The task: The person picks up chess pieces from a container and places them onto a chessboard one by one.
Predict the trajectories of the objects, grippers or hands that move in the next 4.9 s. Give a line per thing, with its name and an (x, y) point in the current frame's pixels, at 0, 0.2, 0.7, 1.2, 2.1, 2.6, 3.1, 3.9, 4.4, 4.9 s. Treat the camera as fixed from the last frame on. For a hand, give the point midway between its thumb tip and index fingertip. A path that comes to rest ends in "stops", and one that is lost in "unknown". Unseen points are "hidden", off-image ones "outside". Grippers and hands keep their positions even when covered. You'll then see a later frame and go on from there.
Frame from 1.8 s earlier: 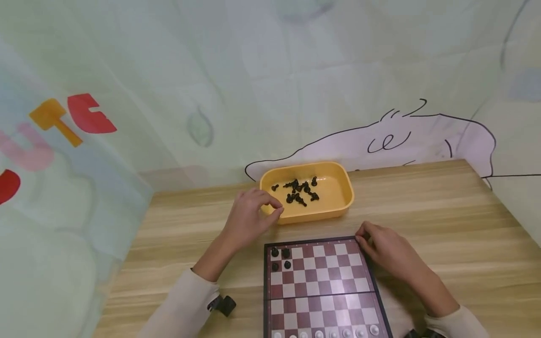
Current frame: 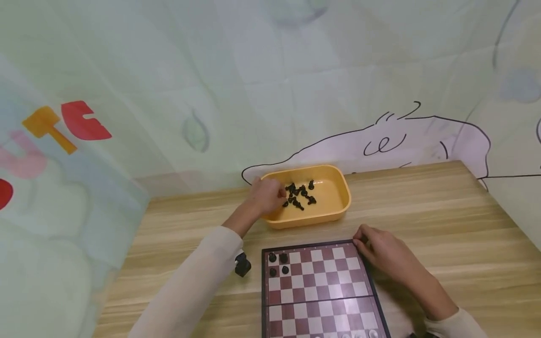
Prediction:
black chess bishop: (286, 203) (283, 201) (287, 203) (294, 219) (295, 248) (295, 256) stops
left hand: (276, 197) (273, 195) (277, 198) (283, 214) (287, 245) (286, 252) (286, 253) (286, 254) (282, 231) (269, 201)

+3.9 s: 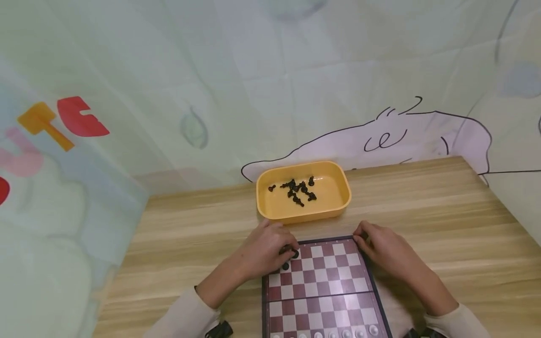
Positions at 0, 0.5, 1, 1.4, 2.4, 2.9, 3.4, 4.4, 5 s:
left hand: (287, 250) (283, 228) (269, 198) (265, 185) (263, 185) (264, 187) (262, 187) (272, 188) (272, 197)

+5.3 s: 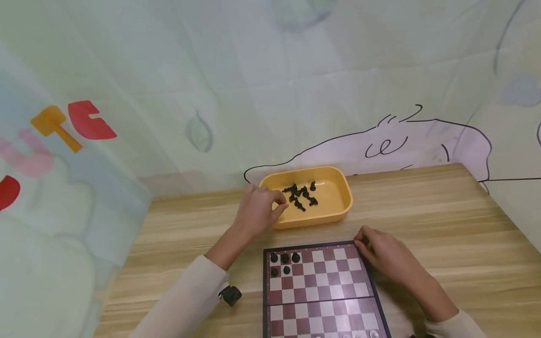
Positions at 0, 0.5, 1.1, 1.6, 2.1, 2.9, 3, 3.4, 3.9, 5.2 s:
black chess pawn: hidden (289, 220) (296, 247) (297, 263) (299, 268) stops
left hand: (276, 205) (281, 217) (288, 243) (288, 261) (291, 266) (290, 267) (290, 267) (289, 265) (282, 257) (271, 191)

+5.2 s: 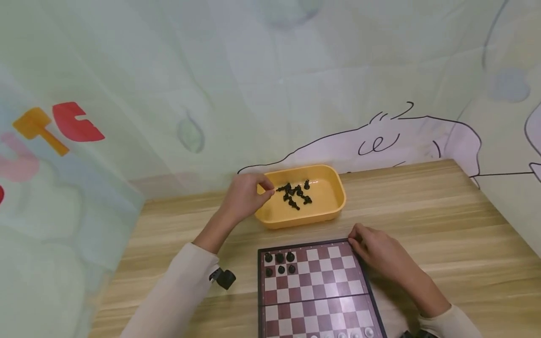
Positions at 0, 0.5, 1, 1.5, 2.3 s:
left hand: (264, 191) (266, 184) (277, 182) (280, 185) (276, 189)

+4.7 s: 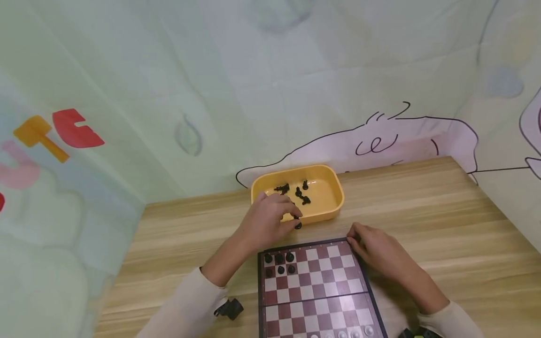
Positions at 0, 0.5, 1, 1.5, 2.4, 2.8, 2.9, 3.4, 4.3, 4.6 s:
tall black chess piece: (298, 223) (301, 244) (301, 253) stops
left hand: (290, 220) (295, 242) (294, 250) (295, 251) (274, 195) (275, 194) (276, 193) (277, 195) stops

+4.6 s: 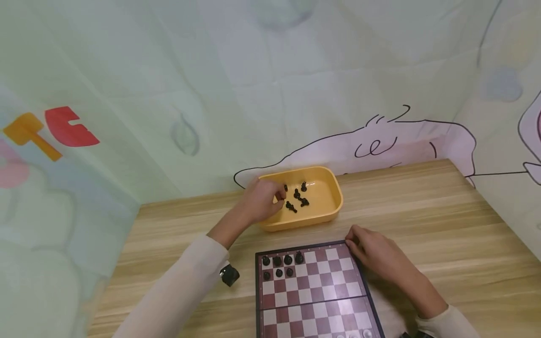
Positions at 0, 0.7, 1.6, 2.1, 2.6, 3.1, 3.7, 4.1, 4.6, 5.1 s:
black chess pawn: hidden (294, 212) (300, 248) (305, 265) (304, 271) stops
left hand: (274, 199) (284, 217) (290, 249) (296, 264) (296, 271) (295, 270) (274, 241) (256, 236) (257, 250) (257, 251)

